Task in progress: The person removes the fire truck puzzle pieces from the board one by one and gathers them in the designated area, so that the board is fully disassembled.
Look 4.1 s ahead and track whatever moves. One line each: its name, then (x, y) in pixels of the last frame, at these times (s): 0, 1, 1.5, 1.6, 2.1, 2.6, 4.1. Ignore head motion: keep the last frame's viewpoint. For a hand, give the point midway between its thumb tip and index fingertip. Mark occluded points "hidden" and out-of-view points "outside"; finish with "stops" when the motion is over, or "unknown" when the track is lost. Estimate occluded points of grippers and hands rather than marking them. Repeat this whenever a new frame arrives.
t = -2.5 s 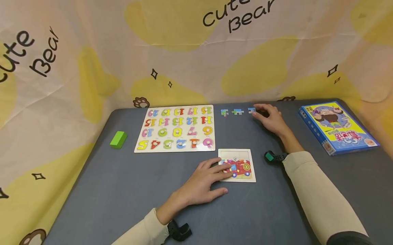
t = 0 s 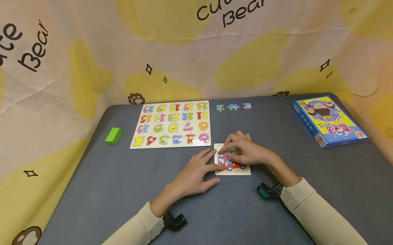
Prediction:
red puzzle piece with truck windshield: (222, 159) (222, 160) (222, 159) (222, 159) (224, 156) (229, 146) (224, 122)
right hand: (222, 157) (222, 158) (221, 160) (221, 160) (222, 157) (226, 146) (221, 122)

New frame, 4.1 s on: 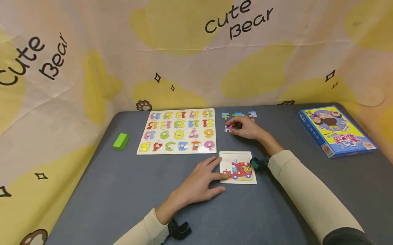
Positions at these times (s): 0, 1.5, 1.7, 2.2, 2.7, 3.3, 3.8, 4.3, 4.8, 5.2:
right hand: (227, 129) (226, 124) (226, 124) (227, 123) (233, 132) (232, 152) (233, 164) stops

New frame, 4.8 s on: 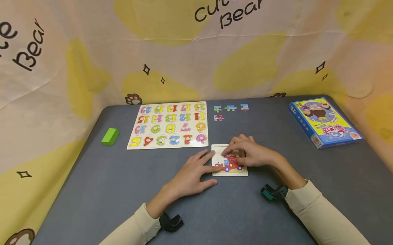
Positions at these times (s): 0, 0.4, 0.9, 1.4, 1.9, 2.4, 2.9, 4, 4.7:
red puzzle piece with blue truck door: (228, 161) (229, 160) (229, 160) (229, 159) (229, 158) (229, 154) (232, 146) (233, 127) (232, 121)
right hand: (226, 158) (226, 158) (226, 159) (226, 160) (226, 158) (226, 155) (230, 145) (231, 126) (230, 120)

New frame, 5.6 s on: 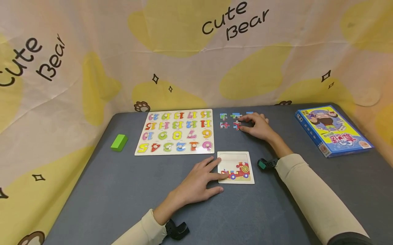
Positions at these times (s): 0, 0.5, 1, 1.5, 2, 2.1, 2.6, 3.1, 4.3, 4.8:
right hand: (238, 124) (238, 125) (238, 124) (241, 129) (242, 150) (242, 154) (242, 167) stops

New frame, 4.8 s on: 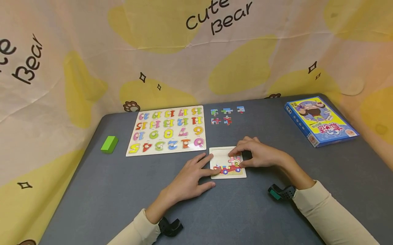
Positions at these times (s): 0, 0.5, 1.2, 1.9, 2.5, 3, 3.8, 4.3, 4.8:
red puzzle piece with yellow hose reel: (235, 161) (235, 161) (234, 158) (239, 143) (241, 127) (241, 122) (240, 120) stops
right hand: (232, 162) (232, 163) (233, 158) (237, 144) (240, 127) (240, 122) (239, 119) stops

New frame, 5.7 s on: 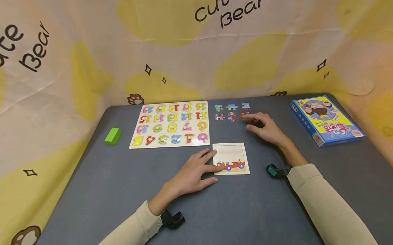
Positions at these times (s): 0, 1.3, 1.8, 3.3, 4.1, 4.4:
puzzle piece with red truck bumper: (222, 166) (222, 166) (223, 167) (223, 165) (231, 150) (228, 138)
left hand: (219, 174) (214, 169) (214, 169) (214, 167) (215, 170) (215, 171)
right hand: (243, 122) (222, 165) (222, 165) (221, 168) (229, 152) (227, 140)

